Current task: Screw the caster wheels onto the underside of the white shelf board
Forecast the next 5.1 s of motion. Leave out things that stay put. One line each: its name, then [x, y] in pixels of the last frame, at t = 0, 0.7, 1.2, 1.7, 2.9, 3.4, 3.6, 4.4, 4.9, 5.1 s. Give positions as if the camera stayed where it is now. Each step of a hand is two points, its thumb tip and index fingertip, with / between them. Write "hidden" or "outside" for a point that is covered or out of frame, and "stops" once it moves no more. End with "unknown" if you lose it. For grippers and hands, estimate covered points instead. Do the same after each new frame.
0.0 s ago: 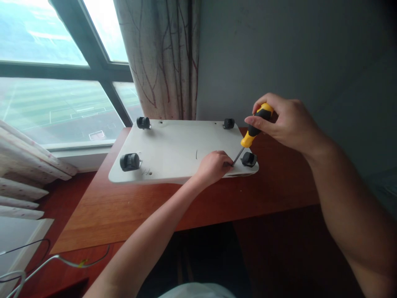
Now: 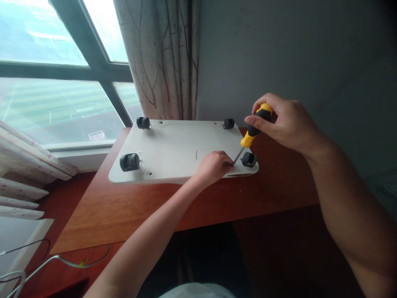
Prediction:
yellow and black screwdriver: [252, 134] [251, 138] [248, 141] stops
left hand: [231, 167]/[233, 167] [215, 172]/[220, 169] [196, 196]/[201, 177] [196, 198]/[201, 177] [197, 198]/[201, 176] [197, 198]/[201, 177] [197, 198]/[201, 176] [197, 198]/[201, 177] [195, 200]/[199, 180] [176, 201]/[183, 189]
right hand: [247, 119]/[250, 116] [246, 124]/[248, 121] [248, 125]/[245, 121] [253, 125]/[249, 122] [249, 128]/[251, 116] [247, 128]/[250, 116] [249, 132]/[246, 120] [254, 130]/[246, 118] [248, 130]/[246, 111] [252, 131]/[248, 112]

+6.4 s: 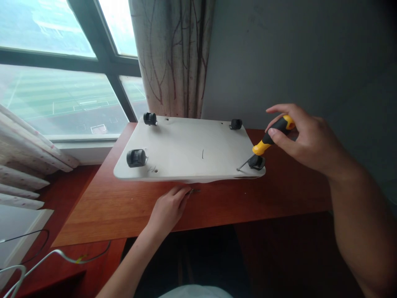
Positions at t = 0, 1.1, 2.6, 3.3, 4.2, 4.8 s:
yellow and black screwdriver: [264, 144] [271, 143] [271, 144] [274, 143] [262, 90] [238, 88]
metal screw: [190, 192] [198, 194] [206, 179] [209, 175] [222, 132] [223, 122]
left hand: [187, 195]/[191, 190] [200, 195]/[204, 195] [211, 182]/[211, 178] [211, 180]/[212, 173] [220, 136]/[222, 136] [222, 121]/[224, 119]
right hand: [270, 133]/[266, 113] [280, 131]/[277, 113] [291, 126]/[290, 117] [294, 128]/[293, 117] [261, 75]/[264, 53] [235, 76]/[240, 65]

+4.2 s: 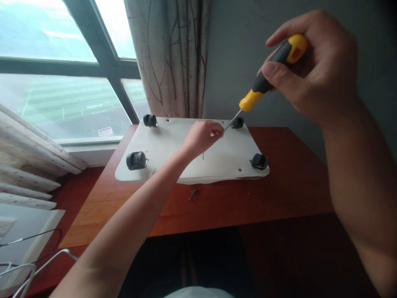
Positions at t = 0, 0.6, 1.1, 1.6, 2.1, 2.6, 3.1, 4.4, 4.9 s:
yellow and black screwdriver: [261, 86] [238, 85] [235, 93] stops
metal screw: [222, 132] [223, 121] stops
left hand: [220, 136]/[222, 136] [223, 120]/[225, 118] [216, 123]/[219, 118] [191, 176]/[193, 167] [187, 194]/[191, 176] stops
right hand: [258, 71]/[262, 47] [234, 73]/[239, 62] [233, 83]/[233, 76] [229, 82]/[235, 76] [233, 76]/[241, 75] [232, 78]/[237, 76] [233, 81]/[233, 78] stops

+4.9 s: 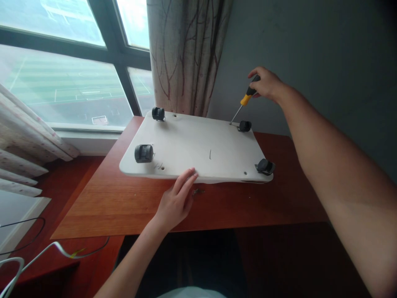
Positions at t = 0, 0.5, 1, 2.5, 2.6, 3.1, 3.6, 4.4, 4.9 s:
right hand: [248, 87]/[247, 79] [247, 87]/[250, 77] [245, 86]/[252, 74] [245, 90]/[245, 76] [242, 89]/[246, 79] [244, 87]/[251, 79] [239, 86]/[241, 79] [240, 88]/[250, 81] [242, 87]/[258, 82]

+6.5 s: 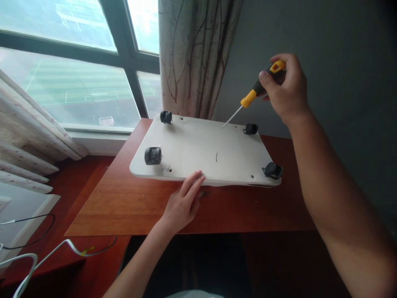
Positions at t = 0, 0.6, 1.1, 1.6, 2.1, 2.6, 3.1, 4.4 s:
yellow and black screwdriver: [256, 91] [245, 176] [200, 187] [147, 189] [131, 196] [120, 197] [123, 186] [144, 129]
metal screw: hidden hidden hidden [203, 193] [187, 181] [169, 167] [171, 171] [180, 173]
left hand: [195, 195]/[205, 177] [194, 197]/[204, 183] [201, 201]/[199, 185] [161, 194]/[153, 184] [148, 197]/[136, 183] [139, 201]/[127, 189] [146, 190]/[131, 175] [158, 130]/[144, 112]
right hand: [261, 77]/[269, 63] [248, 167]/[251, 151] [204, 201]/[202, 173] [207, 196]/[201, 194] [185, 185]/[182, 185] [165, 168]/[165, 169] [197, 172]/[194, 166] [269, 192]/[268, 191]

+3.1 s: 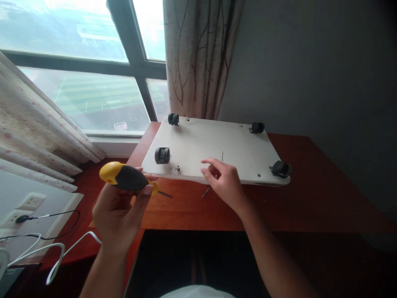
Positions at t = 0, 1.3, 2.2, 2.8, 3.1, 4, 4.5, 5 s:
yellow and black screwdriver: [136, 181] [153, 130] [166, 127] [173, 127] [167, 128] [171, 130] [167, 131] [167, 132]
metal screw: [178, 168] [187, 170] stops
left hand: [156, 185]/[143, 172] [166, 131]/[153, 115] [179, 120]/[159, 89] [170, 114]/[161, 97] [146, 103]/[152, 85] [144, 94]/[165, 103] [144, 91]/[158, 103] [150, 95]/[158, 105]
right hand: [203, 170]/[200, 164] [277, 190]/[276, 189] [275, 187]/[289, 179] stops

